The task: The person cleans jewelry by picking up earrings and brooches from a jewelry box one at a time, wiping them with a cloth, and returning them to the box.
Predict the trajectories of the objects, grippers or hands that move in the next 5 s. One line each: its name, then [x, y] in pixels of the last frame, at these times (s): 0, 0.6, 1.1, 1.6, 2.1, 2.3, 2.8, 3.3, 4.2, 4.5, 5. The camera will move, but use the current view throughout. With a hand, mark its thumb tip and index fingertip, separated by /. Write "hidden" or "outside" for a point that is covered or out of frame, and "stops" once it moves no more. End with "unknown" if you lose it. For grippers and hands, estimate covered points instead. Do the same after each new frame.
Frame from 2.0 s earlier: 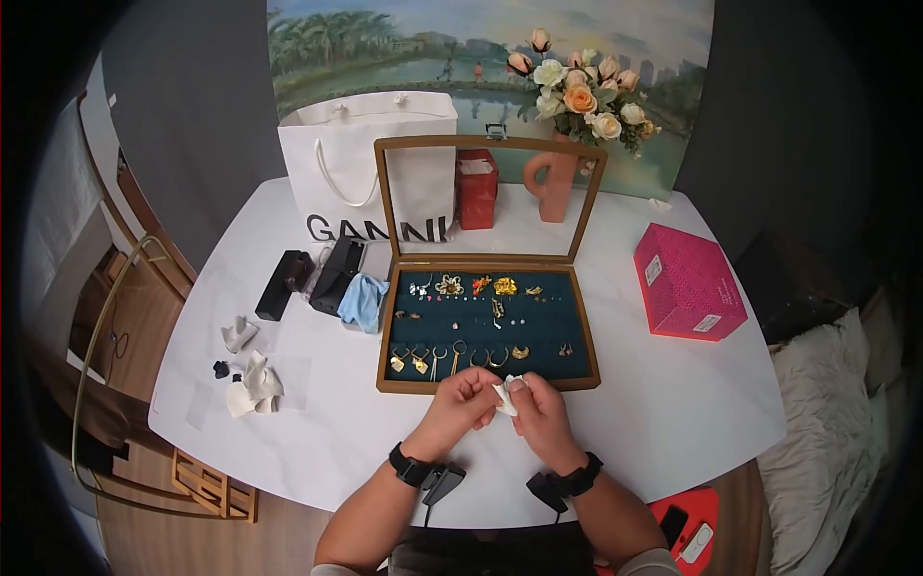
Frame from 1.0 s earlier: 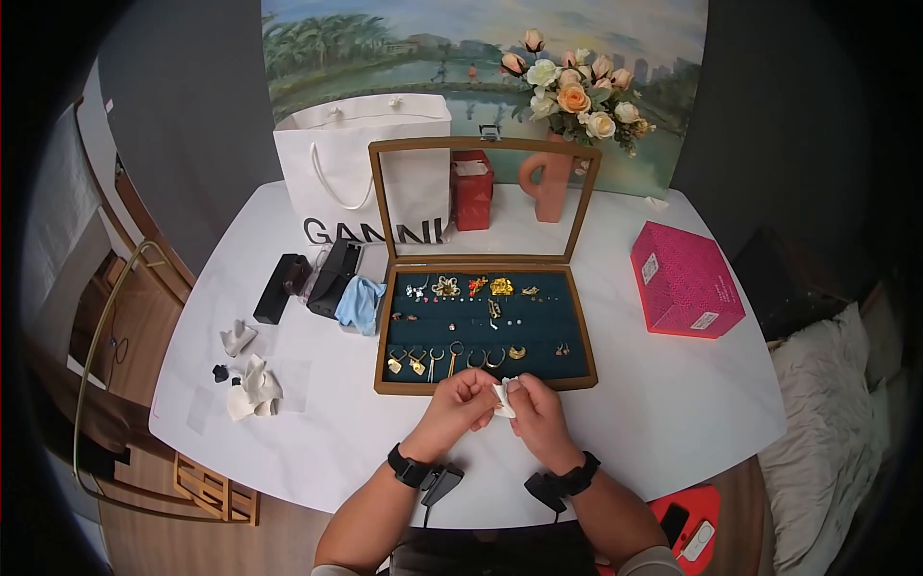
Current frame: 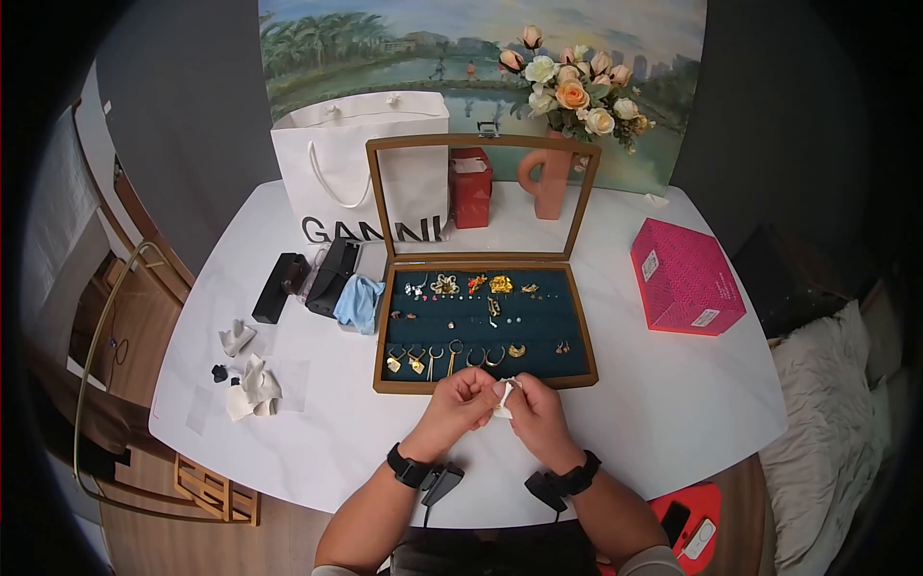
small white cleaning cloth: [503, 399] [503, 399] [500, 398] [502, 396] [505, 383] [506, 385] [510, 384] [513, 381] [505, 389] [500, 379] [521, 372]
right hand: [504, 387]/[509, 402] [505, 388]/[510, 402] [507, 384]/[512, 403] [508, 384]/[513, 403] [510, 381]/[509, 392] [508, 383]/[508, 391] [517, 376]/[515, 390] [521, 373]/[519, 388] [508, 384]/[509, 395] [513, 380]/[511, 391] [531, 368]/[525, 384]

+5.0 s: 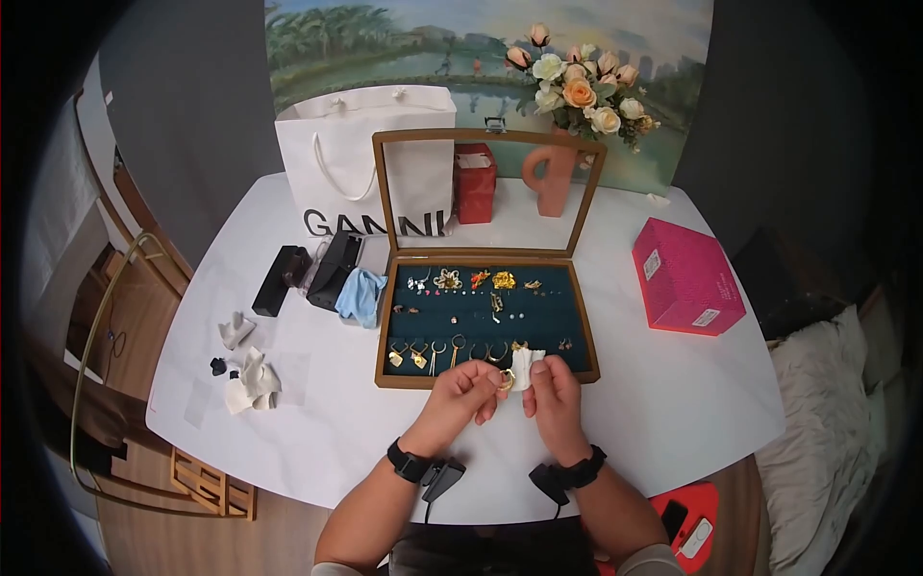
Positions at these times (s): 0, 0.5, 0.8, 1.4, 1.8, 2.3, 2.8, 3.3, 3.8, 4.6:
small white cleaning cloth: [525, 367] [512, 374] [512, 370] [507, 381] [500, 379] [505, 379] [523, 366] [506, 377] stops
left hand: [497, 375]/[502, 385] [501, 382]/[501, 390] [499, 377]/[498, 383] [498, 378]/[499, 385] [494, 377]/[497, 377] [498, 378]/[504, 384] [483, 362]/[497, 385] [494, 373]/[505, 392] [497, 376]/[505, 392] [498, 381]/[505, 390]
right hand: [535, 363]/[529, 380] [521, 371]/[521, 389] [521, 371]/[518, 386] [518, 373]/[514, 392] [514, 375]/[511, 388] [512, 377]/[511, 387] [533, 364]/[528, 372] [511, 379]/[510, 378] stops

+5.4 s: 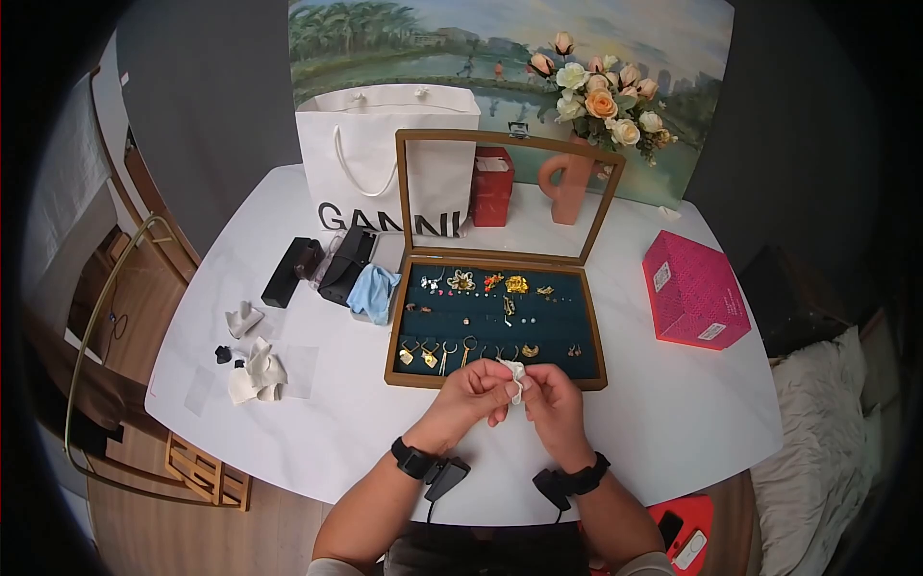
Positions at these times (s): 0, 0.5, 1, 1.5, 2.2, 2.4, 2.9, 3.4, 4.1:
small white cleaning cloth: [515, 379] [517, 379] [525, 374] [517, 381] [532, 377] [527, 376] [517, 378] [550, 361] [519, 381]
left hand: [515, 386]/[515, 383] [516, 386]/[510, 390] [513, 384]/[515, 387] [510, 382]/[512, 386] [506, 376]/[515, 385] [506, 377]/[514, 384] [507, 378]/[514, 384] [501, 366]/[515, 376] [514, 387]/[516, 389]
right hand: [524, 380]/[520, 378] [527, 379]/[524, 389] [541, 370]/[535, 385] [523, 382]/[522, 393] [555, 362]/[538, 377] [542, 369]/[530, 385] [522, 385]/[520, 386] [564, 364]/[553, 373] [526, 383]/[525, 387]

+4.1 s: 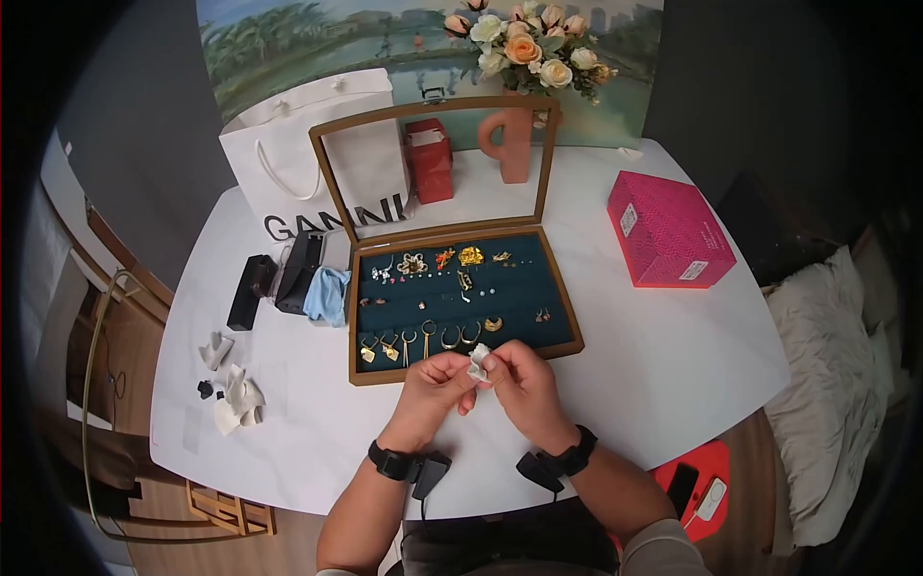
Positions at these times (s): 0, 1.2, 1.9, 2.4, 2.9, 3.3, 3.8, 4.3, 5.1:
small white cleaning cloth: [479, 361] [492, 347] [485, 355] [478, 364] [483, 359] [486, 348] [485, 351] stops
right hand: [487, 362]/[488, 366] [511, 340]/[501, 354] [491, 354]/[495, 369] [482, 362]/[488, 378] [488, 354]/[491, 372] [493, 350]/[496, 366] [491, 355]/[496, 367] [486, 359]/[491, 372] [484, 361]/[490, 373]

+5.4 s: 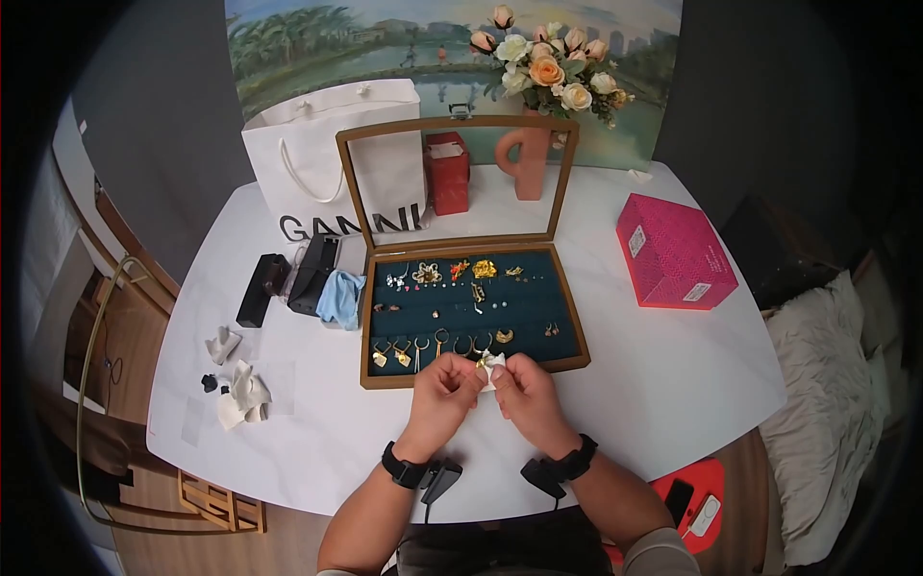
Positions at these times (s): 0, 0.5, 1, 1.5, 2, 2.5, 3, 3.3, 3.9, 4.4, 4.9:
right hand: [495, 370]/[500, 384] [498, 368]/[501, 382] [503, 363]/[506, 379] [498, 368]/[502, 382] [498, 367]/[500, 381] [497, 367]/[499, 382] [508, 361]/[504, 375] [503, 367]/[497, 376] [498, 368]/[497, 374] [504, 366]/[490, 365] [495, 378]/[494, 372]

